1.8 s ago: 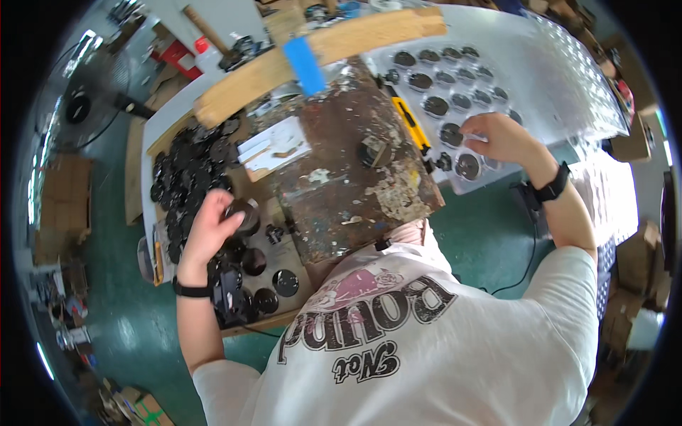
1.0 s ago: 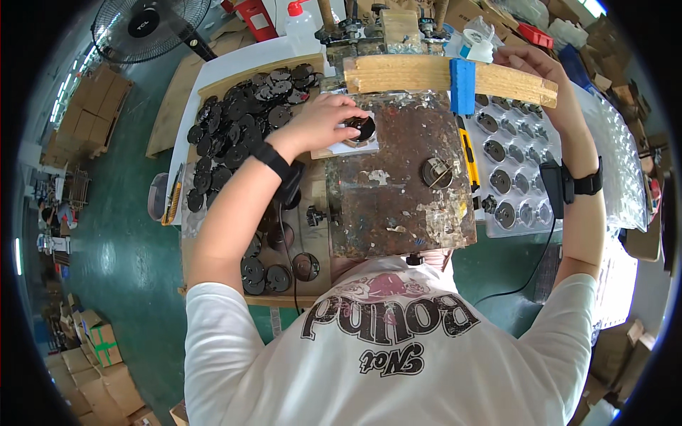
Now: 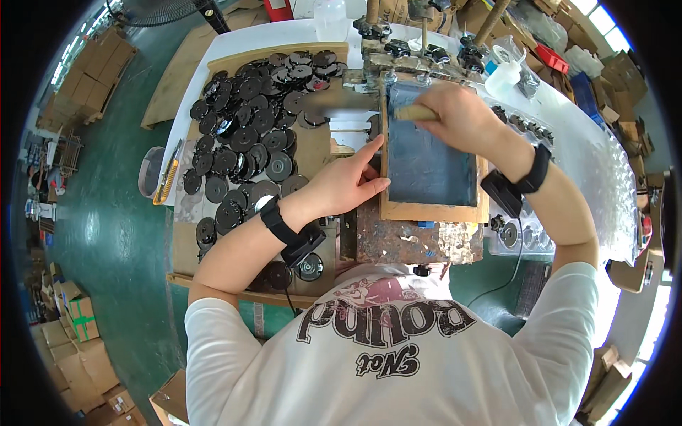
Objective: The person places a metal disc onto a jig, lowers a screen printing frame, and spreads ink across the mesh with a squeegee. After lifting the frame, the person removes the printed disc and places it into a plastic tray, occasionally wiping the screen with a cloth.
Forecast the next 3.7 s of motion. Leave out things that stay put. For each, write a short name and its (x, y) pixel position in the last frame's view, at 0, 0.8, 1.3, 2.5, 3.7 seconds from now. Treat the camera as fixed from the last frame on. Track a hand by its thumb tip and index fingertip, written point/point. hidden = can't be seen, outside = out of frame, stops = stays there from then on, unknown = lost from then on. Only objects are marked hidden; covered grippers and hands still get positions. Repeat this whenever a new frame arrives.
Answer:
wooden screen printing frame: (434, 147) (489, 103) (494, 101) (494, 101) (443, 150)
wooden squeegee: (417, 112) (447, 39) stops
black metal disc: hidden hidden (280, 162) (347, 135) hidden
left hand: (385, 186)/(379, 137) (391, 154)/(406, 99) (291, 171)/(273, 161) (348, 135)/(353, 107) (383, 164)/(381, 123)
right hand: (424, 123)/(423, 109) (511, 95)/(508, 82) (374, 133)/(377, 112) (531, 136)/(534, 135) (464, 91)/(460, 64)

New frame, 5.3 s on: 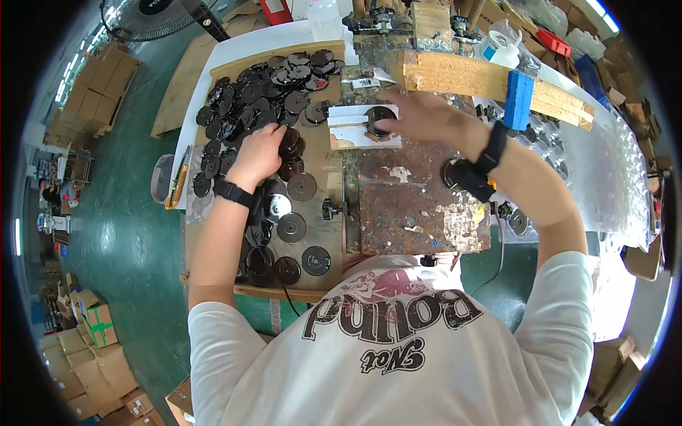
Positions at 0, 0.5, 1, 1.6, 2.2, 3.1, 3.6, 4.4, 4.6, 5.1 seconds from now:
wooden screen printing frame: (488, 79) (488, 79) (488, 79) (479, 83) (465, 119) (430, 138) (483, 94) (457, 82) stops
wooden squeegee: (432, 24) (432, 24) (432, 24) (432, 24) (432, 24) (419, 136) (428, 24) stops
black metal disc: (379, 120) (423, 115) (542, 135) hidden hidden hidden hidden (564, 144) stops
black metal disc: (286, 138) (290, 130) (314, 124) (385, 120) (377, 121) (380, 122) (383, 122) (427, 113) (503, 113) (577, 150)
left hand: (272, 151)/(285, 126) (295, 130)/(295, 124) (316, 118)/(317, 103) (383, 119)/(386, 102) (360, 124)/(369, 105) (384, 171)/(377, 130) (378, 120)/(387, 66) (306, 159)/(299, 147) (304, 161)/(298, 142) (299, 147)/(299, 134)
right hand: (391, 122)/(395, 106) (425, 115)/(427, 106) (547, 129)/(552, 126) (540, 95)/(536, 83) (522, 98)/(508, 86) (431, 142)/(423, 124) (510, 87)/(506, 73) (390, 123)/(395, 110) (464, 114)/(469, 108) (568, 140)/(570, 142)

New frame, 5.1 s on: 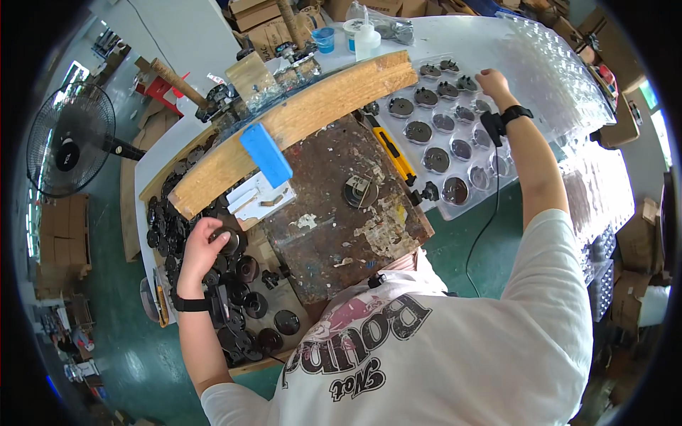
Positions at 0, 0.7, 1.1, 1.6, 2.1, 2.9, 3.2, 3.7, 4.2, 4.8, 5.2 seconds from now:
wooden screen printing frame: (292, 119) (313, 104) (315, 128) (313, 174) (312, 175) (281, 126) (281, 126) (281, 126) (281, 126) (282, 124) (236, 160)
wooden squeegee: (252, 78) (252, 78) (252, 78) (276, 127) (279, 163) (259, 73) stops
black metal disc: (224, 241) (272, 181) (261, 191) (247, 195) (247, 195) (247, 195) (249, 192) hidden hidden hidden hidden
black metal disc: hidden hidden hidden hidden hidden hidden (242, 238) (220, 230) (232, 215) (281, 177) (272, 183)
left hand: (226, 236)/(223, 224) (277, 184)/(273, 160) (259, 195)/(262, 171) (292, 220)/(269, 185) (293, 221)/(269, 188) (236, 217)/(226, 192) (244, 248)/(237, 235) (223, 230)/(220, 223) (233, 215)/(227, 200) (281, 182)/(279, 161) (261, 189)/(265, 165)
right hand: (475, 75)/(479, 75) (375, 39)/(370, 35) (359, 64)/(352, 65) (288, 131)/(277, 114) (299, 161)/(291, 145) (294, 159)/(279, 136) (270, 187)/(264, 171) (384, 113)/(381, 99) (444, 99)/(445, 94) (389, 67)/(377, 54) (369, 58)/(358, 60)

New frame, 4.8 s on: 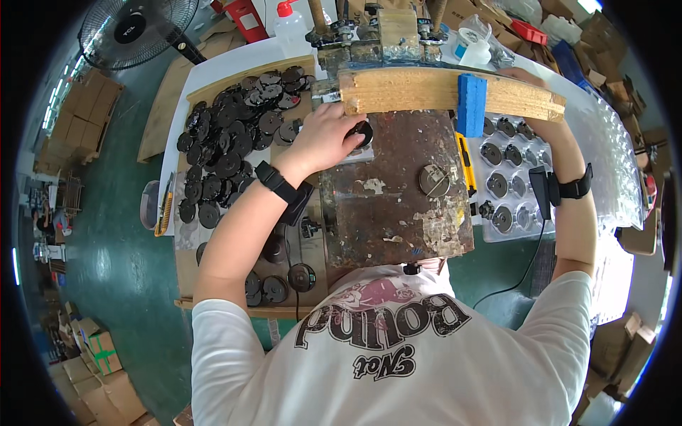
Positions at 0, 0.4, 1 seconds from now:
wooden screen printing frame: (448, 87) (443, 91) (401, 145)
wooden squeegee: (399, 31) (399, 31) (393, 88)
black metal disc: (359, 134) (352, 135) (343, 130)
left hand: (358, 138)/(364, 119) (339, 136)/(352, 115) (357, 181)/(347, 140)
right hand: (504, 89)/(498, 73) (502, 75)/(492, 71) (394, 97)/(391, 78)

